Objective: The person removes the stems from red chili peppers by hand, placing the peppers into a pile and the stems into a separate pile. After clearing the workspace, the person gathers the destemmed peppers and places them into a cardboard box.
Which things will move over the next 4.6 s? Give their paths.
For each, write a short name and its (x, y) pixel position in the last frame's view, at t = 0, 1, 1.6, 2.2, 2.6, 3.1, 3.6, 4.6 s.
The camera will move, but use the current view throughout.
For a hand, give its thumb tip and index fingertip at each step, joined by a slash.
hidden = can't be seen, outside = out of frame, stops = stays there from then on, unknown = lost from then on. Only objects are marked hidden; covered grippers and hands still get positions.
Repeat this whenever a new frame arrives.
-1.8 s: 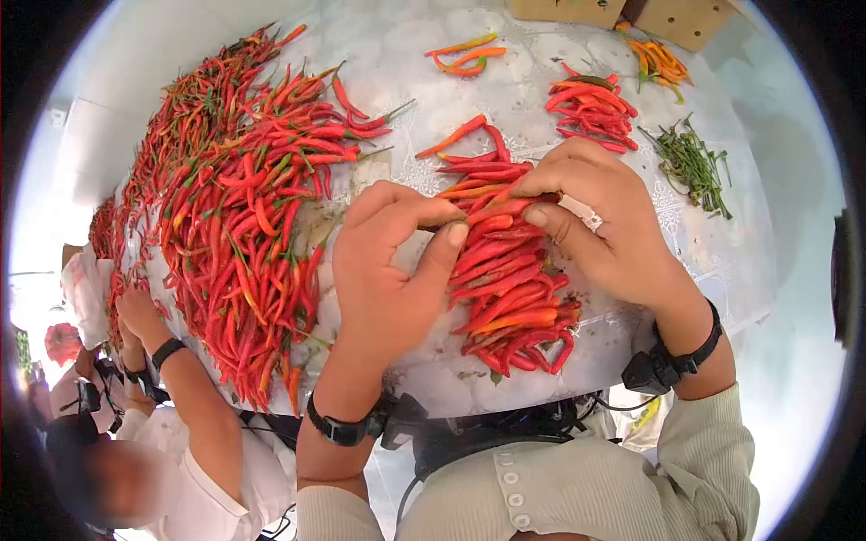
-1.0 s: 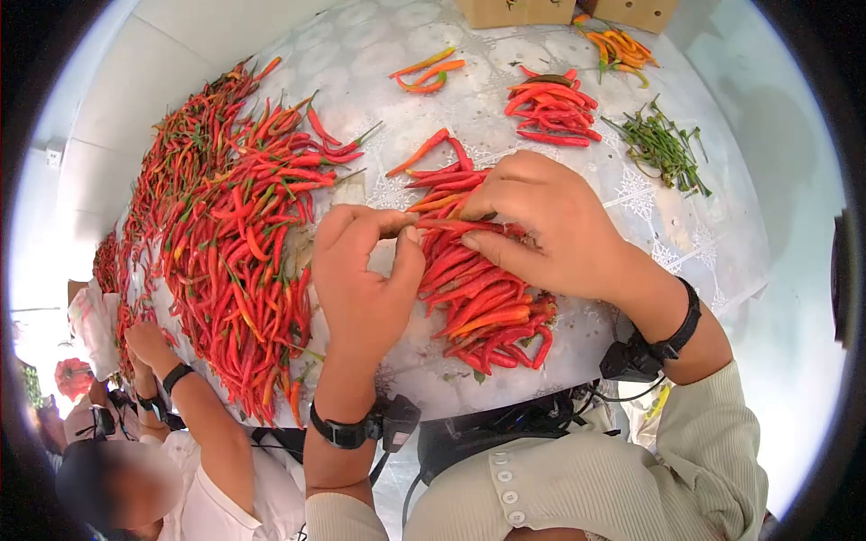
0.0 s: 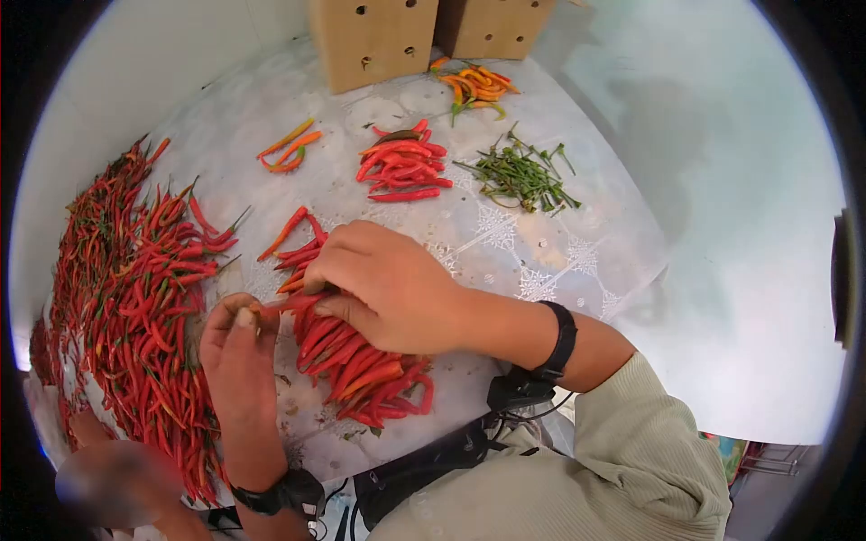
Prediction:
red chili with pale end: hidden hidden hidden hidden hidden hidden (316, 344) (328, 327)
left hand: (238, 313)/(242, 296) (314, 355)/(299, 342) (231, 318)/(224, 308) (265, 319)/(252, 303) (198, 300)/(185, 307) (179, 289)/(166, 299) (300, 328)/(284, 320) (295, 329)/(273, 309)
right hand: (328, 311)/(320, 285) (337, 347)/(321, 329) (484, 131)/(497, 112) (515, 156)/(520, 148) (351, 171)/(373, 157) (317, 266)/(325, 250) (295, 311)/(294, 281) (322, 305)/(300, 299)

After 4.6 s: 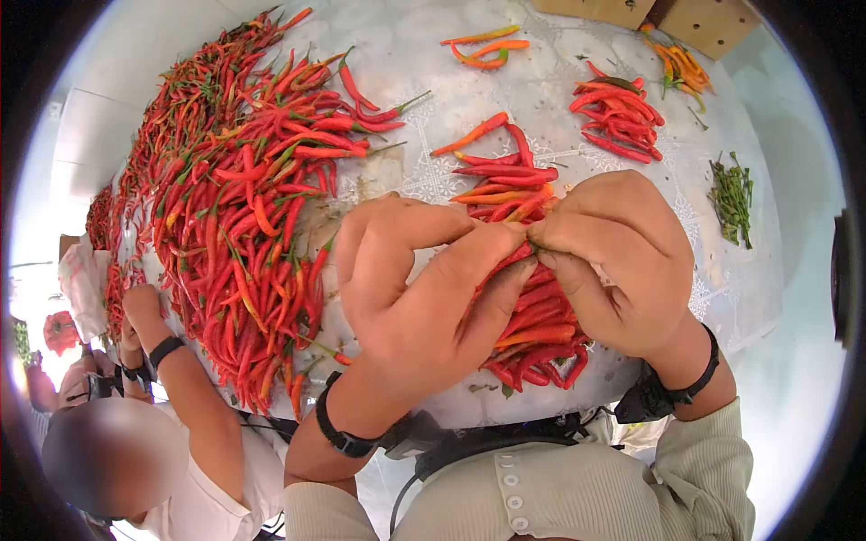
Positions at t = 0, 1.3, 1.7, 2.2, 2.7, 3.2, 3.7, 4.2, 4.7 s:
red chili with pale end: (503, 262) hidden (473, 251) stops
thin red chili: hidden (503, 273) (480, 228) (452, 226) (523, 237) (621, 94) (612, 94) hidden hidden
green chili stem: hidden (533, 276) (654, 112) hidden hidden hidden hidden hidden hidden
left hand: (500, 261)/(502, 230) (516, 293)/(511, 270) (482, 249)/(490, 217) (460, 211)/(473, 165) (520, 260)/(494, 195) (408, 200)/(393, 185) (300, 209)/(288, 201) (288, 241)/(271, 238) (316, 264)/(304, 243)
right hand: (553, 245)/(548, 231) (552, 283)/(546, 263) (669, 132)/(655, 112) (732, 143)/(731, 130) (555, 242)/(560, 220) (666, 115)/(671, 107) (655, 115)/(659, 110) (658, 105)/(663, 96) (640, 123)/(645, 108)

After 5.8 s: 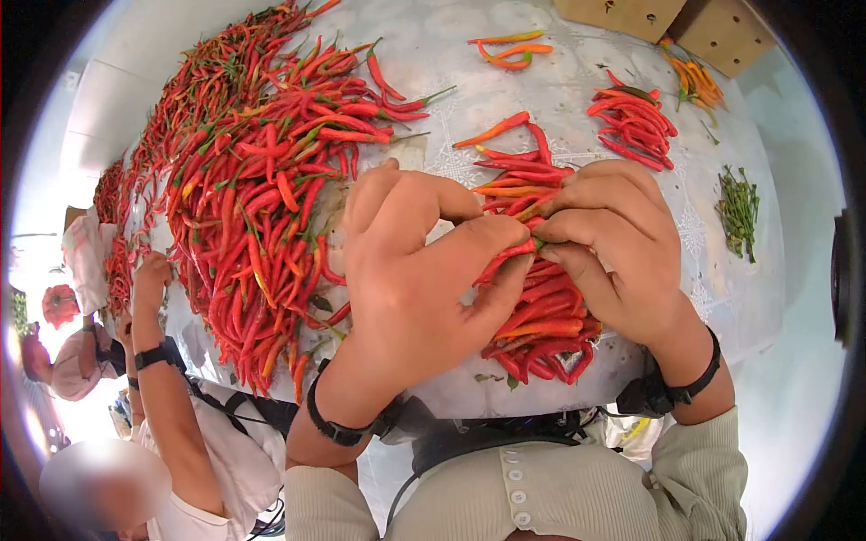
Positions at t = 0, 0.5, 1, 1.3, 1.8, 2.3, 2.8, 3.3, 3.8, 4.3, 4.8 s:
red chili with orange shoulder: (503, 258) (496, 274) (514, 224) (480, 231) (523, 229) (534, 232) (531, 182) hidden hidden hidden hidden
green chili stem: (539, 243) (549, 268) (628, 181) hidden hidden hidden hidden hidden hidden hidden hidden
left hand: (498, 257)/(509, 229) (515, 285)/(517, 245) (506, 235)/(510, 208) (458, 197)/(491, 187) (505, 234)/(504, 187) (500, 216)/(494, 188) (485, 204)/(477, 183) (466, 202)/(458, 187) (280, 260)/(266, 252) (283, 242)/(271, 233) (489, 231)/(508, 219)
right hand: (555, 250)/(555, 228) (554, 272)/(562, 254) (632, 181)/(627, 182) (737, 175)/(741, 174) (599, 207)/(584, 170) (570, 237)/(563, 207) (575, 193)/(576, 167) (576, 186)/(572, 169) (585, 186)/(584, 172) (590, 198)/(591, 181) (564, 245)/(564, 180)

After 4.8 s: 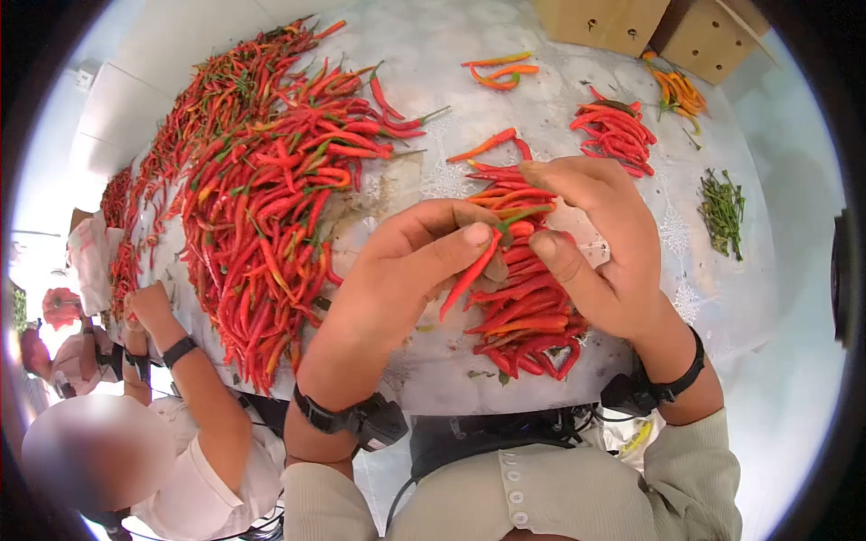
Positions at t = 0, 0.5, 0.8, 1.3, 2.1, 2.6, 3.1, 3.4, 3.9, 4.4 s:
tapered red chili: (470, 275) (468, 259) (465, 272) (511, 262) (457, 238) (505, 237) (566, 145) (626, 110) (608, 113) hidden
long green chili stem: (521, 216) (535, 241) (536, 249) (526, 260) (708, 179) hidden hidden hidden hidden hidden
left hand: (474, 228)/(491, 219) (509, 251)/(504, 224) (507, 268)/(499, 247) (514, 274)/(514, 248) (445, 204)/(456, 202) (489, 234)/(474, 216) (458, 207)/(451, 198) (400, 176)/(392, 170) (324, 179)/(313, 171) (349, 147)/(350, 146)
right hand: (538, 236)/(534, 179) (529, 245)/(532, 227) (526, 262)/(531, 242) (535, 263)/(538, 249) (711, 189)/(717, 181) (520, 268)/(521, 223) (603, 158)/(605, 143) (657, 126)/(659, 119) (648, 136)/(650, 121) (627, 140)/(631, 125)

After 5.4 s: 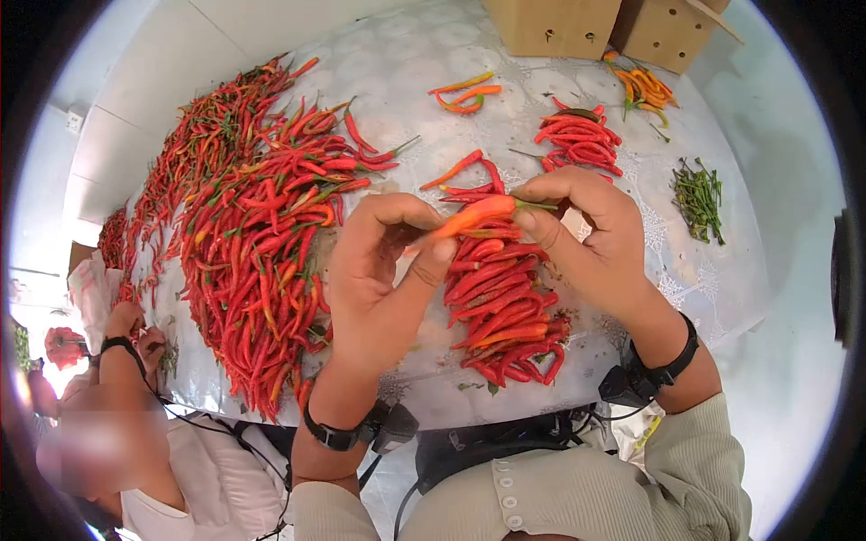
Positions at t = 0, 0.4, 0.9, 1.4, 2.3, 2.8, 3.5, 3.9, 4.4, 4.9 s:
plump orange-red chili: (474, 215) (471, 252) (469, 264) (449, 233) (494, 234) hidden hidden hidden hidden hidden
long red chili: (548, 165) (548, 165) (548, 165) (548, 165) (560, 181) (464, 228) (481, 251) (480, 257) (495, 274) (445, 256)
green chili stem: (537, 206) (509, 239) (506, 257) (653, 110) hidden hidden hidden hidden hidden hidden
thin dark green chili stem: (525, 154) (525, 154) (525, 154) (525, 154) (526, 155) (425, 174) (509, 239) (510, 255) (517, 270) hidden
left hand: (447, 249)/(425, 218) (486, 269)/(470, 221) (491, 275)/(483, 242) (468, 247)/(461, 219) (487, 246)/(481, 225) (441, 216)/(442, 197) (493, 262)/(485, 233) (486, 271)/(481, 243) (492, 285)/(495, 258) (432, 231)/(447, 215)
right hand: (523, 224)/(522, 195) (508, 252)/(509, 231) (509, 263)/(516, 244) (666, 112)/(663, 105) (574, 205)/(587, 193) (490, 264)/(490, 246) (512, 250)/(512, 234) (515, 257)/(515, 240) (518, 269)/(519, 259) (674, 133)/(680, 120)

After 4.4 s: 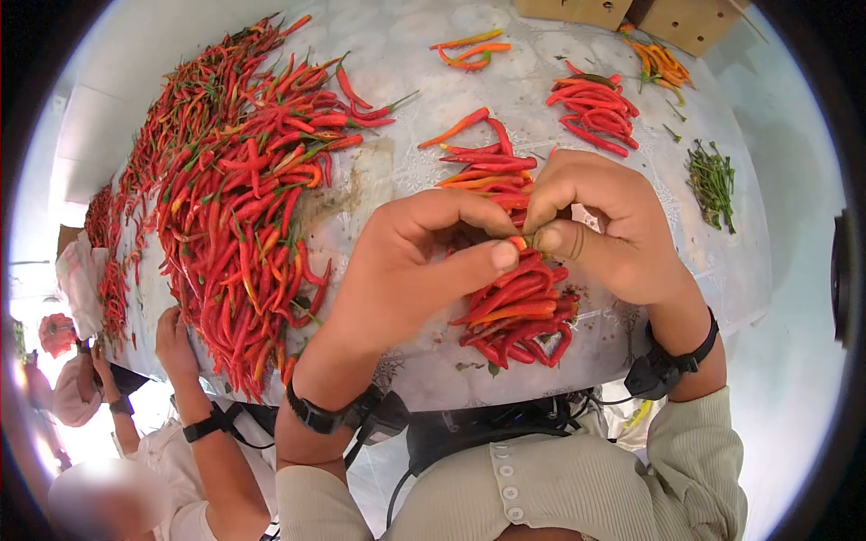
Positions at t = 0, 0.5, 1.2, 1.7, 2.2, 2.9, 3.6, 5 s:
long red chili: (513, 245) (451, 217) (497, 198) (497, 156) (492, 156) (490, 171) (575, 66) (593, 87)
left hand: (505, 257)/(509, 226) (435, 191)/(453, 173) (474, 214)/(457, 183) (438, 187)/(418, 166) (429, 186)/(399, 141) (425, 184)/(390, 136) (423, 173)/(390, 142) (433, 171)/(416, 187)
right hand: (537, 240)/(538, 229) (696, 112)/(702, 100) (527, 207)/(519, 179) (546, 166)/(540, 139) (544, 168)/(541, 143) (543, 172)/(541, 147) (624, 103)/(623, 87) (641, 103)/(641, 92)

